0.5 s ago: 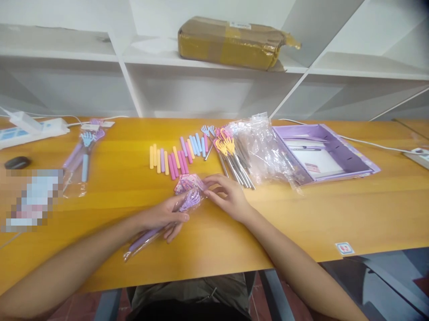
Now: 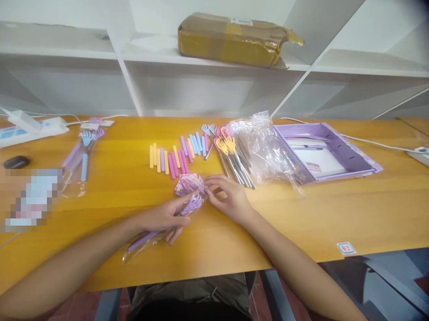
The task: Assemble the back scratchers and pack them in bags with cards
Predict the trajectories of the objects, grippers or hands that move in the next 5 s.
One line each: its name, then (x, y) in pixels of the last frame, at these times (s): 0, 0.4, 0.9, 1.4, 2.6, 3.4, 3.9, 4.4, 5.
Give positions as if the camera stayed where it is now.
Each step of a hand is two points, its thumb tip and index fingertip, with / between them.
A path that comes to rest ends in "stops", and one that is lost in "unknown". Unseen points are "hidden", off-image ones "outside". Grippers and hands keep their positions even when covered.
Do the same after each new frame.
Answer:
purple back scratcher with metal shaft: (183, 211) (183, 210) (184, 210) (185, 213) (181, 213) (226, 194) (218, 185) stops
purple handle grip: (142, 242) (143, 242) (143, 241) (142, 239) (141, 240) (195, 209) (190, 205) stops
clear plastic bag: (166, 225) (166, 224) (167, 223) (168, 225) (173, 221) (245, 181) (306, 119) (273, 144) (268, 157)
pink printed card: (200, 185) (209, 185) (205, 186) (209, 190) (193, 184) stops
left hand: (195, 220)/(198, 195) (194, 218)/(201, 206) (194, 219)/(200, 202) (194, 224)/(204, 206) (191, 221)/(194, 223) (191, 218)/(197, 220) (192, 213)/(198, 216) (191, 212)/(190, 219) (192, 210)/(190, 219)
right hand: (208, 190)/(204, 186) (221, 177)/(222, 178) (213, 186)/(208, 180) (215, 181)/(214, 188) (205, 210)/(200, 195) (275, 158)/(262, 162) (303, 107)/(297, 118) (268, 113)/(268, 115) (245, 139)/(247, 129)

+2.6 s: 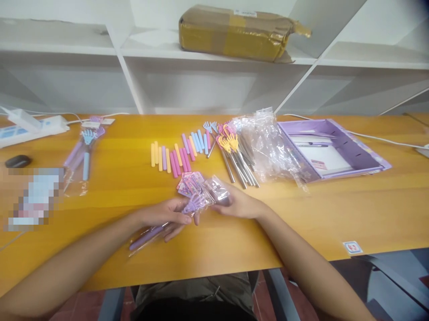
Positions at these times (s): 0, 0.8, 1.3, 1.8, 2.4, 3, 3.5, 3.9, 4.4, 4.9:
purple back scratcher with metal shaft: (184, 213) (230, 193) (223, 184) (224, 184) (224, 183) (224, 185) (221, 183) (217, 175) (217, 184) (222, 209)
purple handle grip: (144, 240) (198, 209) (195, 204) (195, 204) (195, 204) (194, 204) (193, 204) (192, 198) (181, 190) (180, 193)
clear plastic bag: (176, 220) (249, 180) (312, 116) (276, 142) (271, 155) (264, 149) (277, 153) (265, 146) (274, 149) (274, 149)
left hand: (195, 221)/(197, 222) (194, 218)/(200, 220) (195, 212)/(201, 215) (194, 212)/(193, 218) (195, 210)/(193, 218) (195, 210)/(192, 217) (191, 208)/(190, 217) (190, 198)/(188, 212) (184, 192)/(187, 195) (189, 202)/(186, 207)
right hand: (208, 209)/(202, 194) (281, 156)/(267, 160) (310, 102)/(303, 114) (272, 110)/(272, 112) (248, 137)/(249, 127) (247, 133)/(249, 127) (247, 129)/(248, 122) (267, 112)/(260, 109) (194, 206)/(209, 210) (194, 199)/(201, 214)

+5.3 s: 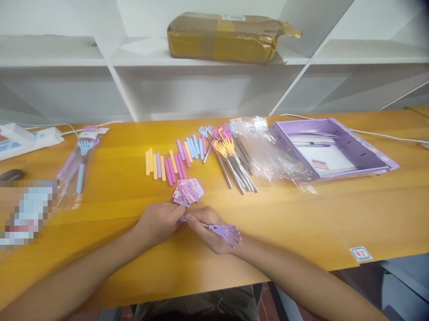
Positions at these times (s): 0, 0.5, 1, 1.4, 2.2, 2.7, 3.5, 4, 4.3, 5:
purple back scratcher with metal shaft: (212, 228) (204, 229) (250, 169) (254, 150) (235, 155) (229, 164) stops
purple handle grip: (174, 205) (173, 207) (129, 156) (142, 158) (144, 166) stops
blue back scratcher with metal shaft: (84, 153) (84, 153) (84, 153) (84, 153) (84, 153) (112, 161) (179, 217) stops
blue handle grip: (80, 178) (80, 178) (80, 178) (80, 178) (80, 178) (113, 192) (147, 254) (143, 254) (143, 256) (142, 258)
clear plastic bag: (82, 169) (82, 169) (82, 169) (82, 169) (82, 169) (112, 177) (164, 234) (162, 234) (162, 238) (163, 237)
pink printed card: hidden (89, 135) (89, 135) (89, 135) (89, 135) (125, 156) (197, 197) (199, 195) (195, 195) (195, 191)
left hand: (180, 212)/(176, 220) (171, 194)/(165, 204) (136, 168)/(130, 155) (140, 171)/(143, 161) (121, 165)/(122, 156) (117, 166)/(100, 155) (187, 214)/(190, 189) (188, 214)/(191, 192) (191, 219)/(188, 192) (192, 218)/(187, 192)
right hand: (186, 216)/(197, 231) (184, 214)/(197, 230) (246, 157)/(240, 168) (248, 151)/(257, 163) (237, 166)/(236, 160) (236, 164)/(235, 160) (203, 199)/(201, 182) (198, 201)/(198, 195) (200, 198)/(200, 194) (200, 197)/(200, 181)

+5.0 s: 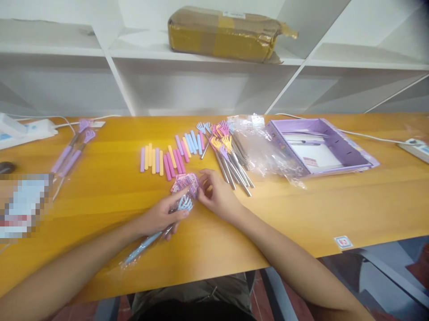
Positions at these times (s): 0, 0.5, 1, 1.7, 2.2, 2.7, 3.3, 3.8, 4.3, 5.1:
blue back scratcher with metal shaft: (176, 213) (175, 213) (175, 212) (174, 231) (172, 216) (201, 189) (232, 162) (226, 172) (202, 199) (195, 195)
blue handle grip: (141, 249) (141, 247) (140, 245) (134, 251) (140, 246) (175, 205) (205, 171) (195, 199) (183, 215) (169, 220)
clear plastic bag: (162, 229) (161, 229) (160, 227) (161, 238) (161, 228) (197, 195) (233, 162) (221, 179) (314, 78) (270, 136)
pink printed card: (194, 185) (195, 186) (196, 189) (202, 178) (186, 186) stops
left hand: (191, 210)/(185, 187) (190, 210)/(185, 186) (188, 209)/(187, 187) (190, 233)/(190, 246) (186, 210)/(187, 225) (190, 213)/(191, 215) (190, 214)/(188, 220) (182, 227)/(195, 214) (183, 235)/(190, 229) (183, 206)/(179, 224)
right hand: (199, 191)/(199, 176) (205, 186)/(201, 183) (203, 184)/(201, 187) (206, 169)/(208, 175) (190, 214)/(192, 221) unknown

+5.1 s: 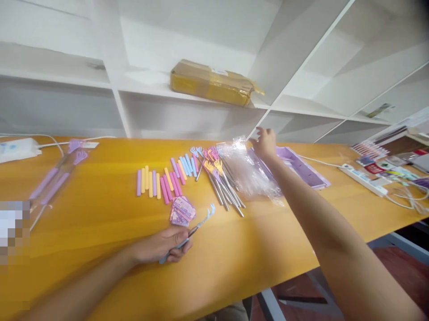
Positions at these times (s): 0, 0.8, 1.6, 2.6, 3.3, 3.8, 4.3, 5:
blue back scratcher with metal shaft: (203, 221) (200, 247) (244, 237) (230, 174) (231, 179) stops
blue handle grip: (174, 250) hidden (128, 188) (137, 178) stops
clear plastic bag: (255, 162) (252, 173) stops
purple back scratcher with handle: (67, 175) (67, 175) (67, 175) (71, 174) (100, 174) (167, 238) (166, 268) (166, 275)
clear plastic bag: (65, 178) (65, 178) (65, 178) (71, 174) (101, 172) (171, 232) (164, 272) (164, 278)
pink printed card: hidden hidden hidden hidden (108, 158) (193, 191) (188, 209) (191, 215)
left hand: (190, 233)/(183, 253) (181, 232)/(176, 241) (133, 183)/(127, 198) (100, 180)/(85, 171) (99, 183)/(95, 177) (177, 218)/(179, 204) (191, 236)/(194, 224) (197, 248)/(194, 242)
right hand: (251, 138)/(251, 134) (180, 245)/(197, 251) (228, 220)/(231, 237) (232, 185)/(233, 183) (237, 183)/(236, 182) (210, 205)/(210, 189) (197, 214)/(193, 208) (197, 215)/(192, 211)

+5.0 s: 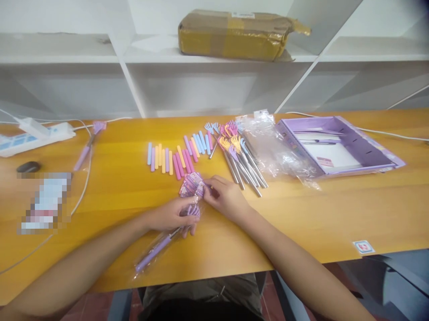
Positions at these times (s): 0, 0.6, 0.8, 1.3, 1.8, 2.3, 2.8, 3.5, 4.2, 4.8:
purple back scratcher with handle: (170, 236) (168, 233) (168, 232) (168, 231) (168, 230) (167, 230) (167, 229) (156, 233) (199, 198) (186, 205)
clear plastic bag: (168, 238) (166, 234) (166, 233) (166, 233) (166, 232) (166, 231) (165, 230) (164, 231) (207, 191) (244, 156)
pink printed card: (199, 189) (202, 188) (203, 187) (203, 189) (204, 188) (207, 193) (205, 189) (197, 184) (194, 184) (194, 184)
left hand: (202, 218)/(202, 213) (201, 214)/(206, 195) (200, 213)/(205, 194) (200, 215)/(206, 199) (199, 213)/(206, 195) (199, 214)/(204, 191) (198, 212)/(206, 196) (192, 232)/(203, 237) (187, 224)/(196, 226) (189, 225)/(198, 220)
right hand: (205, 189)/(200, 185) (210, 184)/(209, 169) (205, 193)/(203, 175) (213, 187)/(208, 186) (212, 187)/(208, 179) (213, 184)/(211, 187) (211, 183)/(210, 186) (206, 178)/(208, 181) (235, 165)/(231, 173) (253, 154)/(246, 162)

